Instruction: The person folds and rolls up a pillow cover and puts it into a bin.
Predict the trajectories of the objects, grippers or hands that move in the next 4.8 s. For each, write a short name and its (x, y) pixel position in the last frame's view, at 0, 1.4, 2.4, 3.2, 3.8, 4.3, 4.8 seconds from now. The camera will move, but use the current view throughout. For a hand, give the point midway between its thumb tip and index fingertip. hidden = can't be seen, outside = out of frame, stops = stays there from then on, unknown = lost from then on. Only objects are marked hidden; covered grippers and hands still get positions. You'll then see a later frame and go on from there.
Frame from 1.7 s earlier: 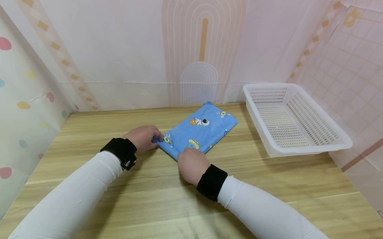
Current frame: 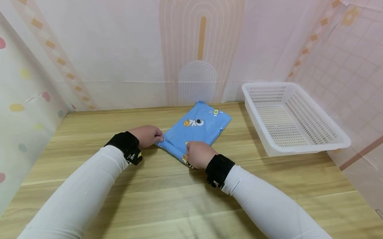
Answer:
blue patterned pillow cover: (194, 131) (185, 134) (192, 136) stops
left hand: (152, 142) (153, 163) (166, 163) (163, 165) (164, 165) (165, 161) (166, 157)
right hand: (181, 158) (192, 159) (203, 160) (203, 161) (203, 160) (204, 156) (204, 154)

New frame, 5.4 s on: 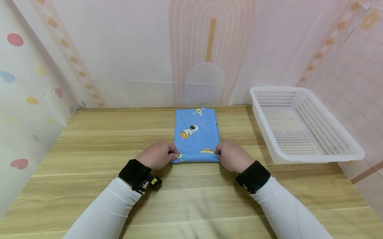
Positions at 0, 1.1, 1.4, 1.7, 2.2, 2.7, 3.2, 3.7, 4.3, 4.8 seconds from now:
left hand: (169, 156) (169, 165) (169, 161) (168, 160) (168, 160) (169, 157) (168, 155) (168, 155) (169, 154) (171, 154)

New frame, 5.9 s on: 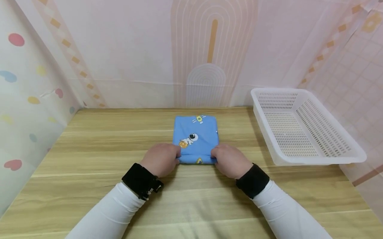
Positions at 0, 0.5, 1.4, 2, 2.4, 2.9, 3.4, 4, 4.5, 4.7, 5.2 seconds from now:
left hand: (170, 161) (170, 158) (170, 158) (173, 163) (174, 161) (173, 159) (174, 159) (175, 156) stops

